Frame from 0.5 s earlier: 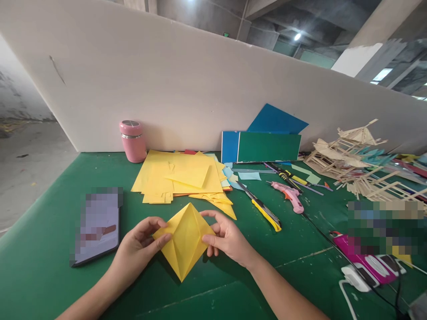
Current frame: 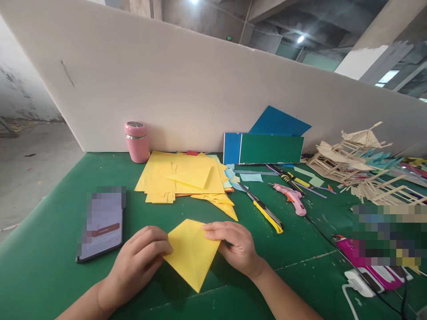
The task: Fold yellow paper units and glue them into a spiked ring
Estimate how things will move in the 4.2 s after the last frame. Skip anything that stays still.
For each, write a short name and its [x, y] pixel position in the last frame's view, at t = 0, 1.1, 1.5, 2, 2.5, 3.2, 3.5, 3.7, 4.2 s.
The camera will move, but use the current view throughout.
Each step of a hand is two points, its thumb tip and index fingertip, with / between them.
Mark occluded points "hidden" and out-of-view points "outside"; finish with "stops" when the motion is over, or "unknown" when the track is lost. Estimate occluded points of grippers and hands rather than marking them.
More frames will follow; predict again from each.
small folded yellow paper unit: [192, 252] [192, 251] [194, 248] [191, 251] [190, 251] [188, 235] stops
left hand: [159, 241]/[168, 252] [193, 264]/[191, 226] [199, 274]/[191, 227] [189, 281]/[191, 249] [183, 276]/[191, 251] [186, 268]/[186, 247] [175, 234]/[177, 231] [173, 237]/[174, 230] [155, 240]/[172, 240]
right hand: [213, 236]/[203, 241] [205, 233]/[194, 223] [220, 240]/[212, 244] [198, 286]/[192, 246] [197, 273]/[194, 248] [206, 247]/[199, 246] [205, 234]/[198, 229] [205, 234]/[200, 223] [208, 233]/[199, 229]

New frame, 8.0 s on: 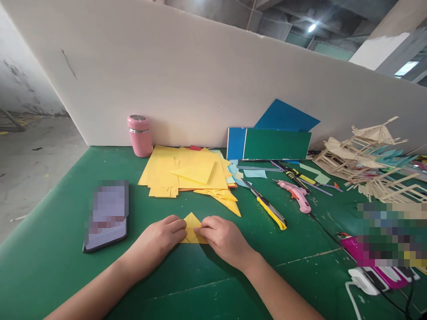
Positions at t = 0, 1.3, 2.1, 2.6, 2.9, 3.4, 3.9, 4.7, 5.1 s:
small folded yellow paper unit: [191, 229] [189, 229] [210, 234] [217, 223] [229, 205] [227, 206] [227, 206] hidden hidden
creased yellow square paper sheet: [197, 172] [197, 172] [197, 172] [197, 172] [197, 172] [198, 171] [208, 171] [195, 207] [183, 237]
left hand: [183, 234]/[182, 244] [167, 253]/[191, 239] [230, 209]/[240, 212] [227, 196]/[239, 198] [228, 196]/[241, 189] [199, 180]/[199, 165] [203, 179]/[202, 175] unknown
right hand: [198, 230]/[196, 236] [205, 234]/[192, 230] [214, 244]/[212, 236] [222, 233]/[220, 225] [225, 211]/[222, 204] [218, 225]/[212, 230] [218, 224]/[209, 223] [189, 235]/[201, 203] [197, 241]/[188, 227]

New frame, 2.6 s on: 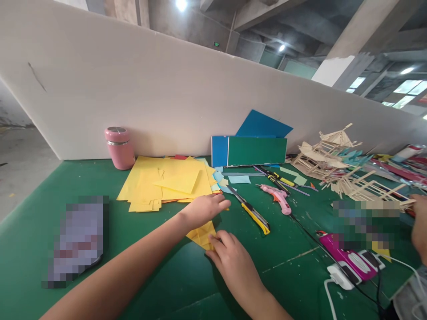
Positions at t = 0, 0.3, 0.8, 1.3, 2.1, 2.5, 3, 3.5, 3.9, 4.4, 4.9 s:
small folded yellow paper unit: [202, 236] [214, 216] [211, 217] [211, 217] hidden hidden hidden hidden hidden hidden hidden
creased yellow square paper sheet: [179, 181] [179, 181] [182, 182] [191, 183] [176, 222] [162, 257] [163, 258] [164, 257] [162, 251] [163, 260] [166, 278]
left hand: [212, 206]/[224, 207] [213, 206]/[225, 199] [184, 192]/[184, 176] [187, 190]/[187, 187] unknown
right hand: [208, 246]/[206, 237] [211, 222]/[208, 214] [202, 239]/[196, 244] [202, 238]/[193, 237] [172, 253]/[182, 218] [179, 260]/[167, 245] [185, 253]/[187, 256] [180, 260]/[175, 251] [182, 254]/[179, 247] [184, 248]/[189, 234] [180, 252]/[187, 220]

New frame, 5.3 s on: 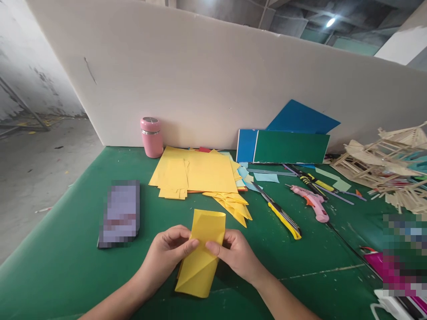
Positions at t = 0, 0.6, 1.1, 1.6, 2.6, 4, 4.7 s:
creased yellow square paper sheet: [202, 253] [201, 250] [202, 255] [206, 259] [194, 234] [197, 235] [194, 241]
left hand: [201, 238]/[194, 244] [197, 235]/[184, 234] [196, 243]/[201, 228] [197, 244]/[203, 230] [189, 230]/[190, 214] [188, 239]/[192, 215] [186, 243]/[191, 221]
right hand: [204, 245]/[198, 244] [207, 237]/[200, 238] [212, 230]/[206, 236] [216, 224]/[215, 236] [206, 239]/[201, 236] [205, 239]/[211, 234] [205, 239]/[198, 235]

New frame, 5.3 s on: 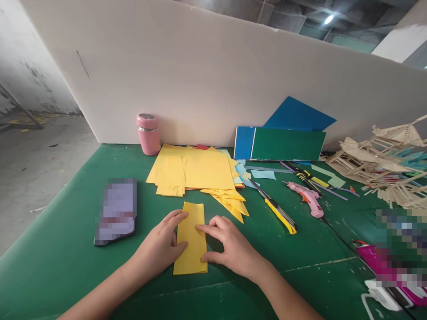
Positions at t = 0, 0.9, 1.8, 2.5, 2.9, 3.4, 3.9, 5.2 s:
creased yellow square paper sheet: [191, 238] [192, 238] [191, 227] [191, 224] [192, 234] [202, 246] [200, 241] [204, 245]
left hand: [181, 241]/[189, 218] [181, 242]/[189, 219] [188, 230]/[182, 206] [194, 231]/[195, 217] [186, 223]/[181, 216] [199, 234]/[200, 231] [200, 232]/[194, 234] [199, 232]/[192, 240]
right hand: [200, 257]/[193, 229] [206, 230]/[199, 229] [212, 224]/[199, 209] [204, 229]/[202, 233] [205, 232]/[215, 238] [206, 225]/[208, 214] [204, 225]/[202, 223] [210, 221]/[210, 232]

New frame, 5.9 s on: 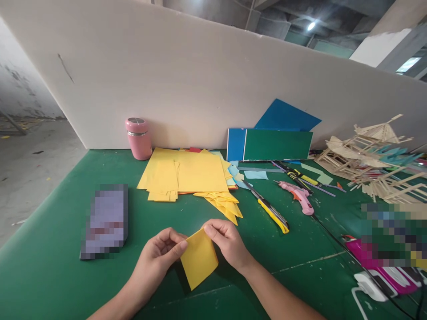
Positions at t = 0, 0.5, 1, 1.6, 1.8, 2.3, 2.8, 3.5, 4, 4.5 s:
creased yellow square paper sheet: [199, 258] [199, 256] [196, 269] [172, 226] [180, 231] [198, 237] [205, 257] [199, 260] [200, 262] [194, 265]
left hand: [192, 241]/[183, 249] [188, 249]/[197, 249] [192, 247]/[197, 246] [168, 216]/[166, 208] [174, 221]/[174, 211] [181, 238]/[179, 217] [182, 249]/[184, 221] [186, 253]/[191, 257] [188, 268]/[201, 249] [184, 264]/[188, 240]
right hand: [203, 224]/[209, 242] [198, 230]/[201, 244] [195, 238]/[201, 252] [202, 229]/[203, 238] [203, 230]/[200, 213] [207, 220]/[208, 233] [202, 236]/[214, 244] [205, 221]/[213, 226] [208, 221]/[205, 222] [200, 238]/[194, 244]

